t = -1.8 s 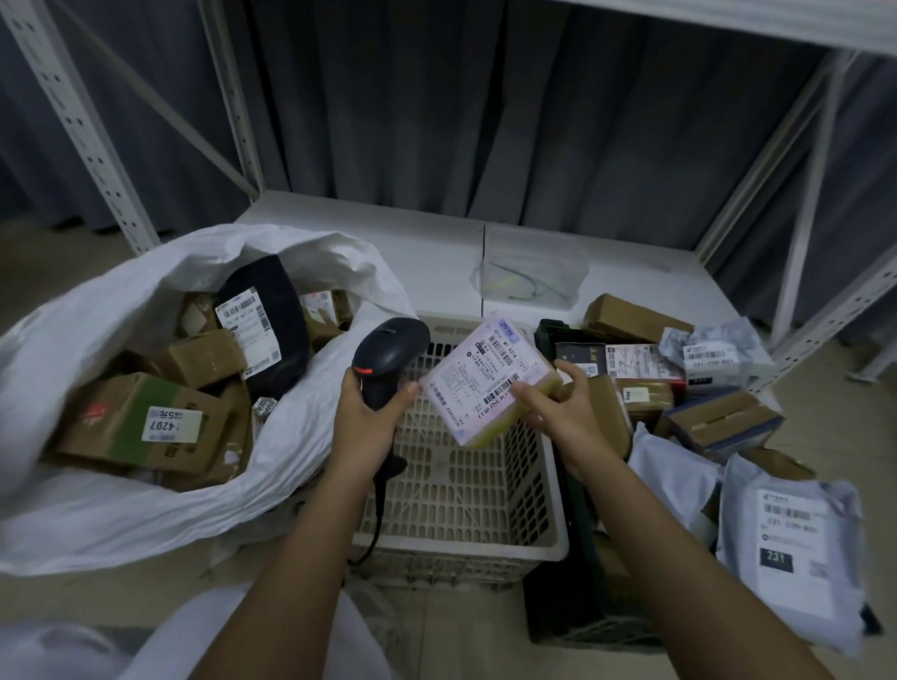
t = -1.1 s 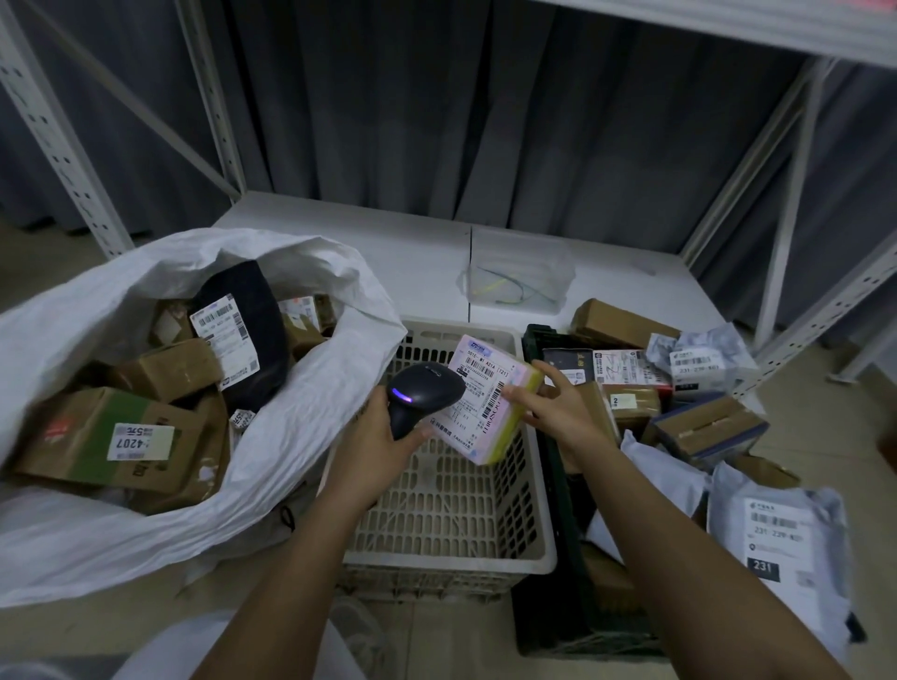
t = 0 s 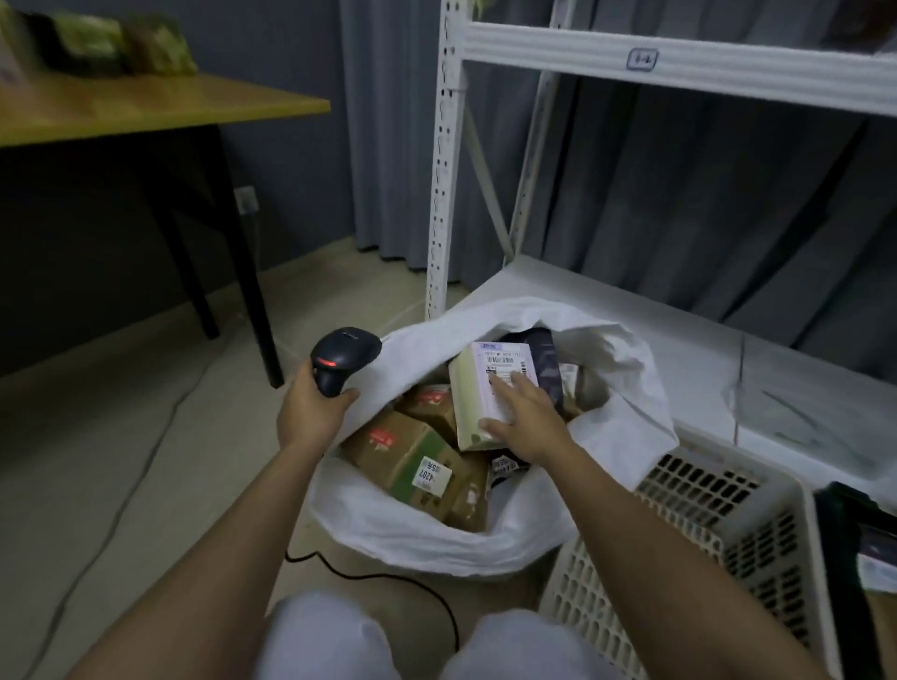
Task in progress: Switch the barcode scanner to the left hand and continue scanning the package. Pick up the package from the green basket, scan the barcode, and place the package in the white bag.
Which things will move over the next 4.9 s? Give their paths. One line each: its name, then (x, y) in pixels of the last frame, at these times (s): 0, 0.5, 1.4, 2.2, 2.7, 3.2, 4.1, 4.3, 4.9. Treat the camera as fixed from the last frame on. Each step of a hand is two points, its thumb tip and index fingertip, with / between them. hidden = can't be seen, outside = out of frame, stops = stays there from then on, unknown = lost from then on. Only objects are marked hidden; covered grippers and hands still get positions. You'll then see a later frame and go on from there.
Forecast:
black barcode scanner: (343, 353) (396, 367) (407, 125) (405, 174) (544, 182) outside outside outside outside
large white woven bag: (484, 435) (486, 434) (489, 318) (510, 364) (517, 420) outside stops
left hand: (359, 389)/(329, 360) (412, 397)/(383, 367) (419, 167)/(396, 141) (414, 216)/(391, 191) (549, 255)/(521, 197) outside outside outside outside
right hand: (481, 416)/(493, 371) (570, 435)/(639, 454) (608, 234)/(588, 249) (589, 387)/(611, 369) (707, 379)/(743, 335) outside outside outside outside

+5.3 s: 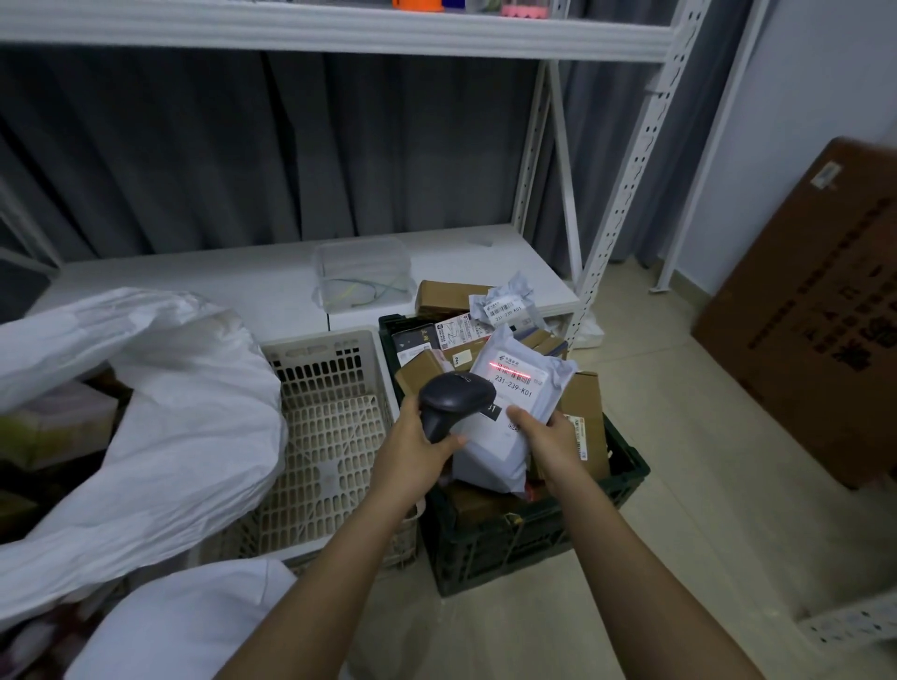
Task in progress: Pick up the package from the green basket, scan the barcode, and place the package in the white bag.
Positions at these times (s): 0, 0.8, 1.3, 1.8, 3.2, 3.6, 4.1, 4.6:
black barcode scanner: (454, 398) (11, 370) (333, 374) (359, 426) (423, 476) (382, 446) (383, 447) (394, 456)
grey mailer labeled 231: (510, 405) (277, 429) (99, 447) stops
grey mailer labeled 010: (472, 429) (472, 429) (472, 428) (477, 441) (476, 483) (460, 471) (457, 449) (467, 443)
left hand: (467, 432)/(438, 391) (71, 401)/outside (356, 405)/(323, 378) (379, 455)/(351, 428) (438, 513)/(422, 479) (404, 479)/(378, 451) (399, 484)/(377, 458) (404, 491)/(382, 463)
right hand: (512, 409)/(520, 403) (163, 433)/(183, 400) (472, 437)/(489, 415) (480, 416)/(515, 401) (480, 510)/(483, 512) (470, 432)/(486, 416) (477, 454)/(479, 409) (481, 448)/(474, 402)

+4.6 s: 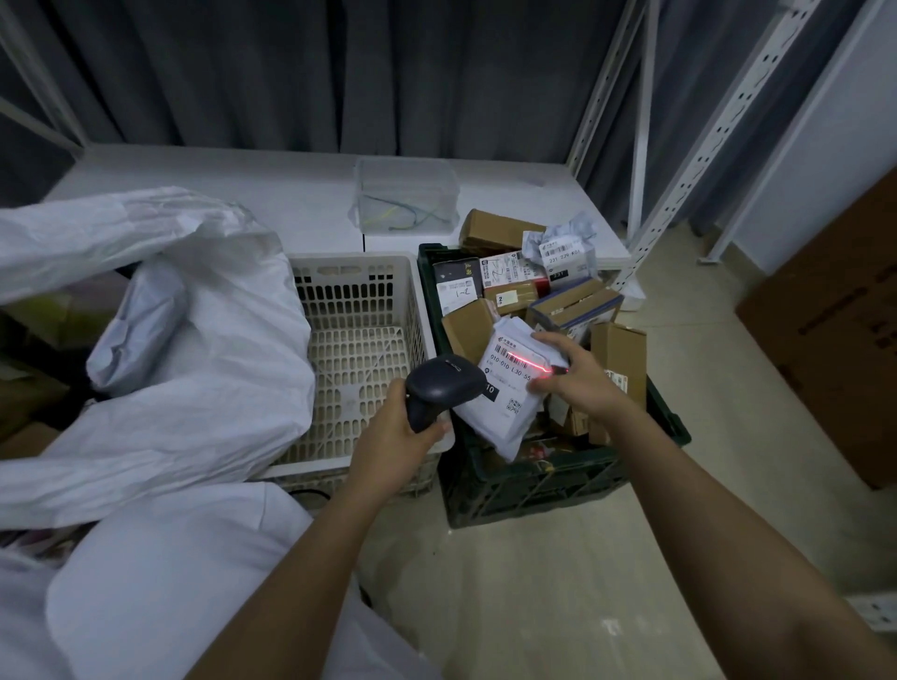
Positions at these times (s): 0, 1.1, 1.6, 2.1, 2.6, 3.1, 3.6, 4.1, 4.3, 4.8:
black barcode scanner: (443, 384) outside (273, 242) (386, 310) (396, 322) (415, 367) (403, 343) (424, 364) stops
grey mailer labeled 010: (510, 384) (151, 338) (91, 350) stops
small brown cardboard box: (471, 329) (471, 329) (471, 329) (477, 340) (478, 361) (468, 409) (488, 359) stops
left hand: (451, 421)/(429, 389) outside (292, 285)/(251, 252) (399, 342)/(371, 312) (408, 353)/(385, 329) (432, 401)/(405, 371) (418, 377)/(392, 345) (427, 400)/(409, 366) stops
right hand: (530, 390)/(528, 341) (121, 328)/(157, 290) (434, 356)/(438, 336) (482, 341)/(500, 337) (472, 400)/(509, 343) (472, 400)/(520, 374) (511, 373)/(534, 340) (510, 369)/(534, 335) stops

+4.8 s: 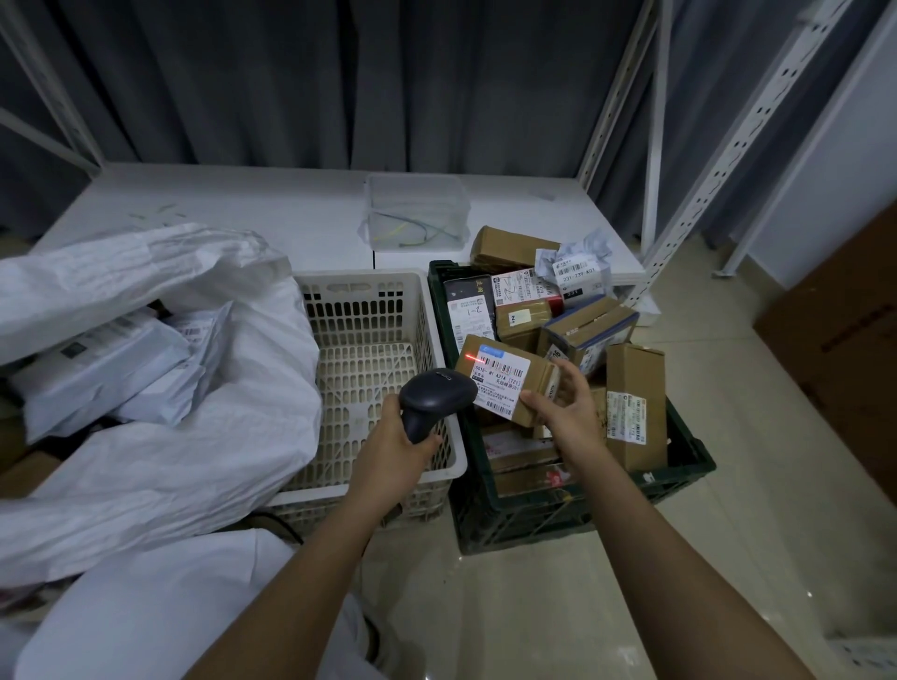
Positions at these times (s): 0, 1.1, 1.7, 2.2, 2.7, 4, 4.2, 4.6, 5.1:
black barcode scanner: (435, 395) outside outside (146, 228) (479, 346) (443, 377) (407, 365) (397, 369) (380, 357)
small brown cardboard box: (505, 381) (19, 265) (67, 347) (36, 358) stops
flat long cardboard box: (635, 407) (635, 407) (635, 407) (635, 407) (636, 390) (535, 402) (517, 407) (495, 400) (495, 396)
left hand: (440, 433)/(420, 398) outside outside (184, 281)/(123, 254) (485, 376)/(464, 341) (466, 408)/(434, 374) (439, 400)/(403, 368) (427, 406)/(393, 378) (412, 389)/(375, 363)
right hand: (525, 393)/(549, 357) outside (5, 387)/outside (398, 367)/(394, 349) (599, 419)/(652, 397) (563, 408)/(633, 374) (563, 397)/(595, 392) (549, 403)/(566, 369) (542, 405)/(556, 381)

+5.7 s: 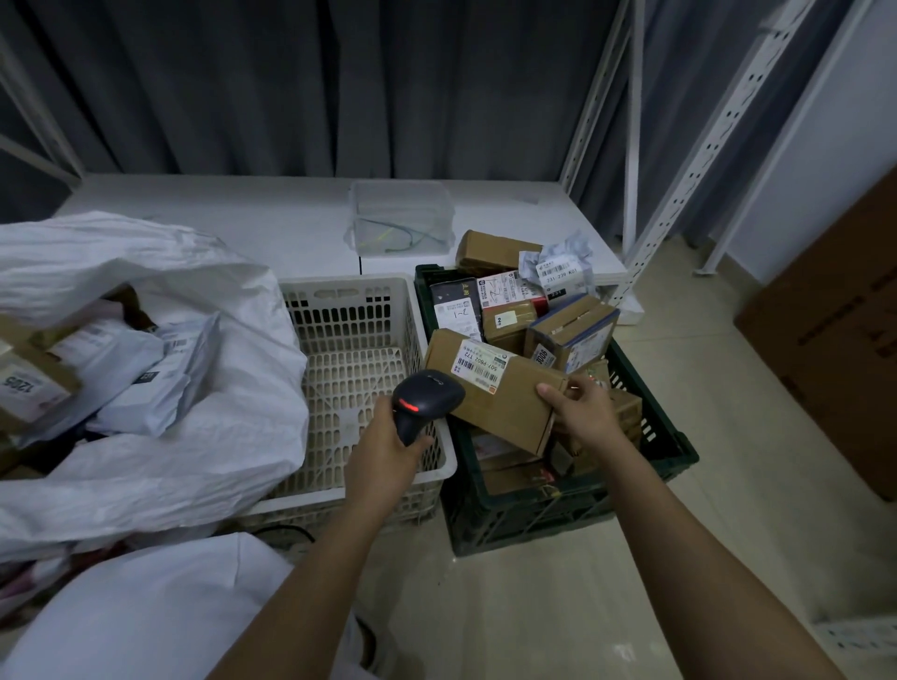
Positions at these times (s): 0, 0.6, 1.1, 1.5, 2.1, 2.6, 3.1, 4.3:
black barcode scanner: (426, 397) (409, 381) outside outside outside outside outside outside
large white woven bag: (143, 393) (143, 393) (143, 393) (143, 393) (122, 418) (76, 394) (77, 408) (77, 397)
flat long cardboard box: (495, 390) (483, 369) (195, 339) outside (121, 362) (16, 377) (50, 362) (50, 362)
left hand: (431, 434)/(409, 401) (427, 419)/(398, 385) (38, 292)/outside outside outside outside outside outside
right hand: (539, 384)/(551, 378) (529, 372)/(540, 366) (243, 322)/(264, 313) outside/(13, 332) (115, 307)/(143, 304) outside/(10, 352) (220, 402)/(300, 400) (128, 305)/(153, 259)

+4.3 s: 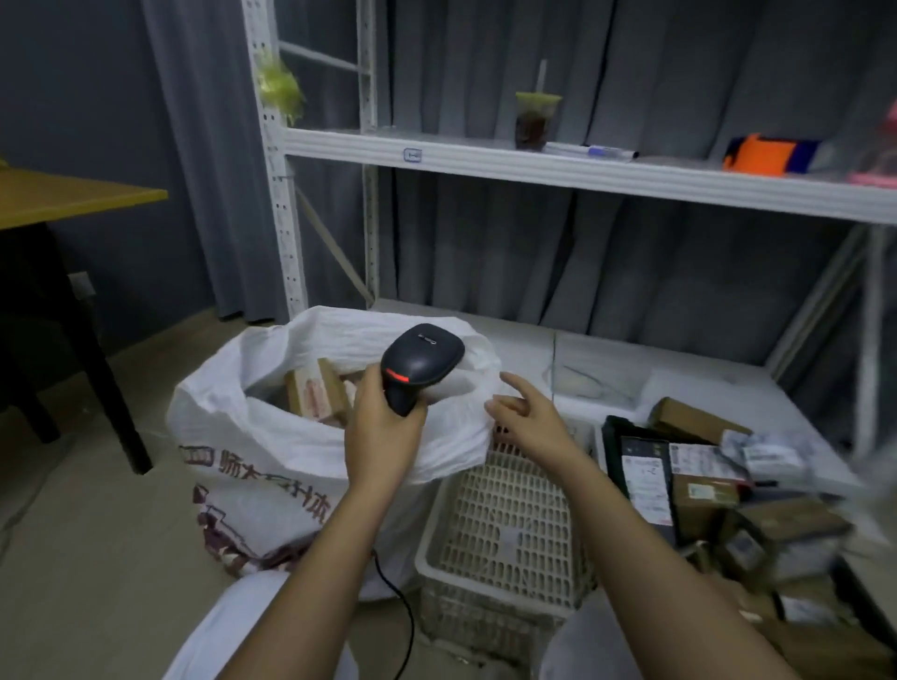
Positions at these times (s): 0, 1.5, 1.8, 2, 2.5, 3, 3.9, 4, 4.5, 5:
black barcode scanner: (421, 358) (694, 439) (661, 425) (639, 457) (625, 544) (649, 592) (633, 527) (627, 524) (633, 511) (637, 506)
cardboard box with blue edges: (785, 540) (803, 527) (718, 473) (715, 522) (709, 637) (691, 641) (715, 611) (713, 599) (716, 567) (703, 520)
left hand: (422, 399)/(406, 372) (695, 471)/(681, 439) (671, 461)/(649, 426) (650, 494)/(629, 460) (639, 586)/(612, 545) (668, 644)/(635, 596) (656, 570)/(624, 529) (650, 567)/(618, 529) (642, 552)/(621, 509) (650, 549)/(618, 493)
right hand: (485, 404)/(493, 379) (784, 531)/(874, 532) (730, 485)/(815, 470) (677, 551)/(751, 488) (695, 622)/(736, 593) (728, 656)/(733, 639) (691, 554)/(731, 538) (700, 561)/(714, 528) (738, 538)/(765, 528) (728, 486)/(741, 472)

